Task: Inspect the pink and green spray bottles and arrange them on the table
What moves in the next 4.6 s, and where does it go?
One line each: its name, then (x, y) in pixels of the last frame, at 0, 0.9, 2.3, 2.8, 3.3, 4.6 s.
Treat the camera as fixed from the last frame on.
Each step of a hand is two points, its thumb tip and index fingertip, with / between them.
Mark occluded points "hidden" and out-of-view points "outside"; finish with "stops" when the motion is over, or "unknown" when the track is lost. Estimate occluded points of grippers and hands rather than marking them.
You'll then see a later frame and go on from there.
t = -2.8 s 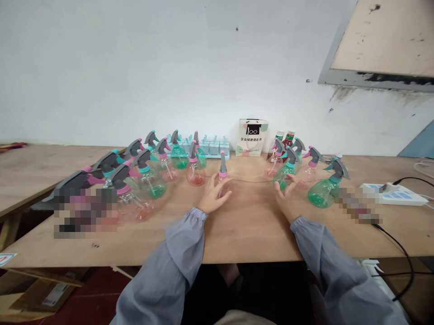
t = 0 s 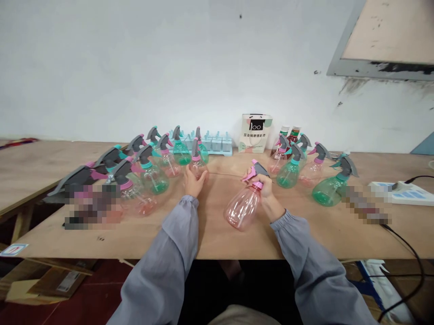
pink spray bottle: (245, 202) (244, 201) hidden (304, 186) stops
pink spray bottle: (197, 166) (204, 166) (215, 162) (215, 162) (215, 162) (202, 179)
green spray bottle with pink collar: (202, 151) (202, 151) (188, 177) (207, 182) (238, 190) (241, 204)
left hand: (206, 172)/(190, 163) (211, 172)/(197, 162) (192, 174)/(193, 170) (217, 194)/(217, 177) (242, 213)/(247, 197) (210, 181)/(199, 168)

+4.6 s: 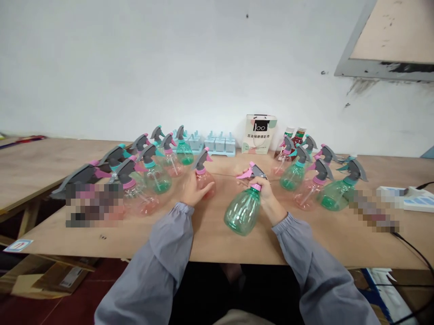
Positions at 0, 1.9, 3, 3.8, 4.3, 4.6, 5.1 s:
pink spray bottle: (204, 180) (205, 181) (205, 180) (230, 186) (245, 193) (246, 196) (240, 202)
green spray bottle with pink collar: (244, 207) (254, 189) (264, 160) stops
left hand: (212, 182)/(201, 169) (213, 183)/(204, 167) (213, 183)/(205, 168) (234, 199)/(227, 180) unknown
right hand: (251, 182)/(247, 174) (257, 172)/(254, 168) (253, 166)/(271, 159) (223, 182)/(237, 164) (248, 170)/(246, 166) (249, 170)/(248, 169) (246, 178)/(243, 174)

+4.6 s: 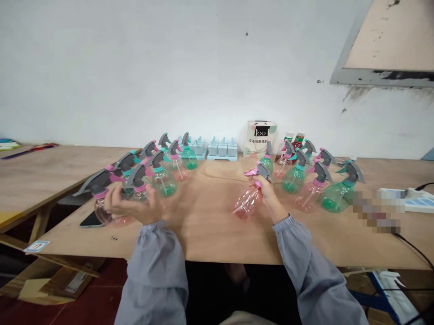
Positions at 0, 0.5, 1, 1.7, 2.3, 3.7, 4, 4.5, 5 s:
pink spray bottle: (249, 198) (245, 203) (242, 210) (239, 210) (238, 209) (274, 181) (273, 178) (271, 176) (268, 174)
green spray bottle with teal collar: (163, 178) (163, 178) (177, 179) (197, 182) (205, 185) (207, 187) (207, 187) (207, 186) (230, 195)
left hand: (156, 186)/(125, 184) (182, 171)/(152, 163) unknown
right hand: (252, 174)/(250, 172) (249, 181)/(246, 177) (246, 186)/(243, 182) (247, 179)/(243, 179) (246, 178)/(244, 178) (263, 180)/(279, 176) (263, 176)/(278, 171) (264, 175)/(283, 170) (232, 187)/(234, 174)

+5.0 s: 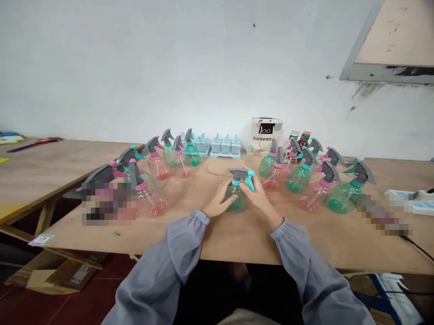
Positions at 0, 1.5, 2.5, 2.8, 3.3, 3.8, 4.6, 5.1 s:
green spray bottle with teal collar: (236, 194) (250, 203) (245, 211) (246, 214) (244, 211) (258, 205) (284, 190) (286, 188)
pink spray bottle: (149, 196) (181, 182) (203, 184) (203, 185) (203, 185) (203, 185) (203, 185) (206, 184)
left hand: (237, 196)/(236, 180) (186, 176)/(178, 173) (206, 178)/(203, 173) (206, 179)/(202, 173) (206, 179)/(202, 173) (206, 179)/(202, 173) (207, 180)/(202, 172) (210, 183)/(206, 174)
right hand: (237, 185)/(239, 172) (254, 177)/(249, 174) (252, 187)/(249, 183) (252, 187)/(249, 184) (251, 186)/(248, 183) (259, 180)/(256, 178) (287, 169)/(293, 166) (267, 184)/(272, 174)

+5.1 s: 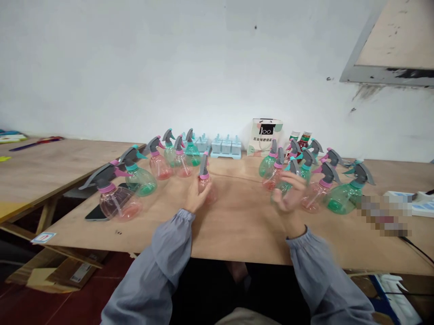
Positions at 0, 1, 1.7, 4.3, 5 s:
pink spray bottle: (206, 184) (248, 200) (243, 211) hidden (251, 188)
green spray bottle with teal collar: (193, 151) (193, 151) (202, 155) (187, 184) (185, 184)
left hand: (210, 183)/(206, 174) (208, 167)/(205, 160) (203, 147)/(204, 144) (187, 178)/(188, 170) (186, 178)/(188, 169)
right hand: (266, 184)/(271, 175) (252, 168)/(245, 169) (244, 181)/(239, 182) unknown

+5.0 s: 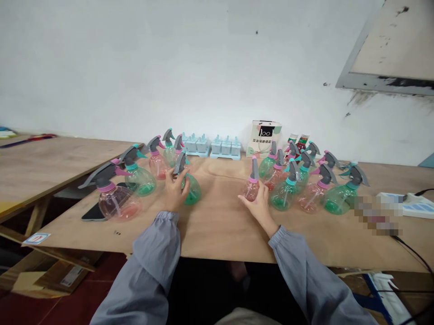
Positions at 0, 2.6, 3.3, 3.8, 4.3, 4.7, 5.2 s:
pink spray bottle: (252, 189) (252, 159) stops
green spray bottle with teal collar: (187, 184) (245, 195) (238, 206) (236, 206) (239, 206) (237, 205) (252, 191)
pink spray bottle: (179, 150) (182, 158) (198, 179) stops
left hand: (187, 178)/(189, 169) (189, 156)/(176, 145) (201, 179)/(194, 170) stops
right hand: (239, 194)/(256, 179) (248, 174)/(245, 170) (245, 183)/(241, 180) (243, 185)/(238, 181) (246, 183)/(243, 182) (244, 183)/(238, 179) (251, 172)/(251, 169)

